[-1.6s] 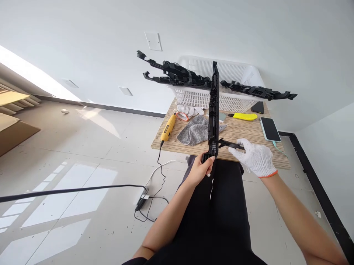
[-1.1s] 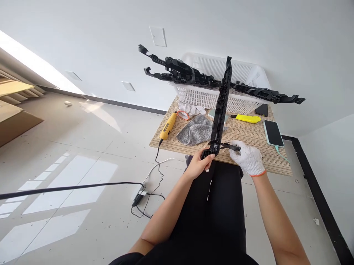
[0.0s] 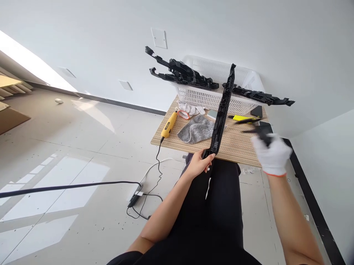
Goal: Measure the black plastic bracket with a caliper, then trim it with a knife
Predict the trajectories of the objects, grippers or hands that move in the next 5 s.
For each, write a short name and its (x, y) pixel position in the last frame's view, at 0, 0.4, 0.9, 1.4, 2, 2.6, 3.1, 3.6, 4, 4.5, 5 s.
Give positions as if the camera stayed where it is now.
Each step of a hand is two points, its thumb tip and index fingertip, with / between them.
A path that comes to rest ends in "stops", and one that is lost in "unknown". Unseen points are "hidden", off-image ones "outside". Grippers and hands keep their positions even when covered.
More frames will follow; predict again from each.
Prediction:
long black plastic bracket: (222, 114) (221, 113) (220, 112) (216, 110) (224, 94) (232, 90) (226, 89) stops
black caliper: (257, 130) (240, 134) (237, 127) stops
yellow utility knife: (243, 119) (243, 119) (243, 119) (243, 118) (244, 130) (231, 137) (233, 140) (231, 144) (235, 140) (232, 143) (232, 142)
left hand: (215, 153)/(212, 154) (214, 152)/(212, 153) (212, 152)/(209, 151) (211, 149)/(207, 144) (217, 121)/(217, 129) (218, 135)/(214, 129) (218, 136)/(213, 130) (220, 137)/(213, 131) stops
right hand: (255, 136)/(262, 140) (243, 143)/(246, 136) (231, 120)/(228, 116) (243, 122)/(242, 118) (240, 135)/(239, 133) (230, 145)/(230, 142) (232, 147)/(231, 145) (233, 147)/(232, 147) (235, 146)/(235, 147) stops

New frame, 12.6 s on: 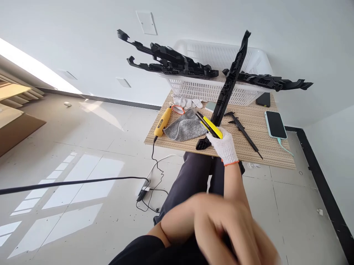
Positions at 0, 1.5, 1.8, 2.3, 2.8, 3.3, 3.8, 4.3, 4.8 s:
long black plastic bracket: (228, 88) (210, 96) (203, 96) (205, 96) (204, 100) (202, 110) (199, 110) (200, 111) (204, 113)
yellow utility knife: (211, 127) (237, 139) (235, 138) (229, 141) (227, 142) stops
left hand: (243, 224)/(234, 231) (210, 122)/(206, 128) (204, 122)/(203, 131) (204, 122)/(203, 131) (207, 124)/(205, 128) (203, 122)/(204, 128) (200, 124)/(200, 120) (201, 124)/(201, 120) (202, 124)/(205, 120)
right hand: (208, 134)/(209, 133) (240, 143)/(237, 141) (234, 142)/(234, 141) (232, 141)/(232, 141) (233, 141)/(233, 142) (234, 142)/(233, 144) (230, 143)/(230, 145) stops

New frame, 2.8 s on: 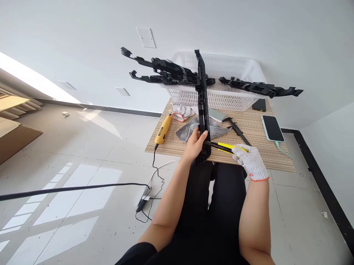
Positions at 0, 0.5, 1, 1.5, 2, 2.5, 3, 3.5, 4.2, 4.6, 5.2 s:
long black plastic bracket: (203, 107) (201, 117) (198, 118) (199, 118) (203, 120) (204, 121) (201, 123) (202, 123) (202, 122) (201, 124) (201, 125)
left hand: (207, 131)/(204, 134) (202, 129)/(203, 134) (200, 131)/(200, 127) (201, 131)/(201, 127) (202, 131)/(205, 127) (206, 135)/(203, 125) (204, 132)/(203, 131) (203, 130)/(204, 130) (201, 129)/(204, 132) stops
right hand: (233, 146)/(232, 147) (234, 147)/(233, 148) (230, 149)/(229, 150) (228, 149)/(228, 150) (229, 148)/(229, 149) (235, 145)/(234, 146) (233, 151)/(231, 151) (229, 151)/(228, 151) (229, 151)/(229, 151) (227, 154)/(226, 152) (229, 150)/(228, 149)

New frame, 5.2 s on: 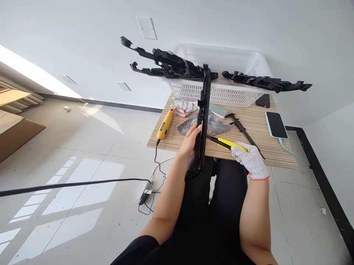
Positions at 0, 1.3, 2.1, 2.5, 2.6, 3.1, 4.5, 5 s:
long black plastic bracket: (203, 121) (207, 137) (204, 131) (205, 132) (207, 134) (212, 133) (212, 141) (211, 142)
yellow utility knife: (227, 144) (235, 141) (243, 142) (240, 144) (240, 144) (241, 148) (236, 152) (236, 151)
left hand: (202, 125)/(205, 126) (208, 130)/(210, 125) (202, 124)/(207, 132) (206, 130)/(207, 133) (209, 132)/(209, 133) (218, 139)/(215, 135) (212, 133)/(215, 134) (212, 132)/(215, 134)
right hand: (231, 147)/(229, 145) (239, 142)/(235, 143) (248, 144)/(247, 144) (248, 145)/(245, 145) (248, 145)/(245, 145) (248, 150)/(245, 149) (239, 153)/(238, 152) (239, 152)/(239, 151)

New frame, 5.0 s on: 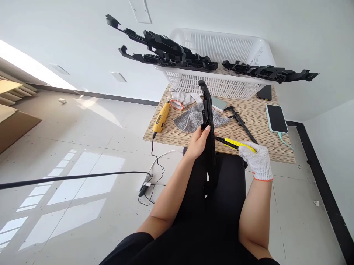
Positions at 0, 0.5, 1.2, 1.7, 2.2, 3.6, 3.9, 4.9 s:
long black plastic bracket: (209, 135) (209, 136) (208, 138) (206, 140) (222, 119) (212, 124) (212, 122) (211, 127)
yellow utility knife: (235, 144) (231, 147) (231, 145) (230, 146) (255, 94) (232, 123) (230, 126) (228, 126)
left hand: (210, 125)/(213, 128) (211, 125)/(209, 125) (203, 125)/(208, 125) (206, 124)/(206, 127) (232, 103)/(228, 104) (211, 100)/(212, 104) (211, 102)/(210, 102) (211, 104)/(211, 105)
right hand: (238, 146)/(237, 144) (235, 147)/(234, 146) (235, 146)/(235, 146) (235, 147)/(235, 147) (264, 95)/(254, 105) (239, 122)/(237, 125) (236, 126)/(235, 128) (234, 124)/(232, 129)

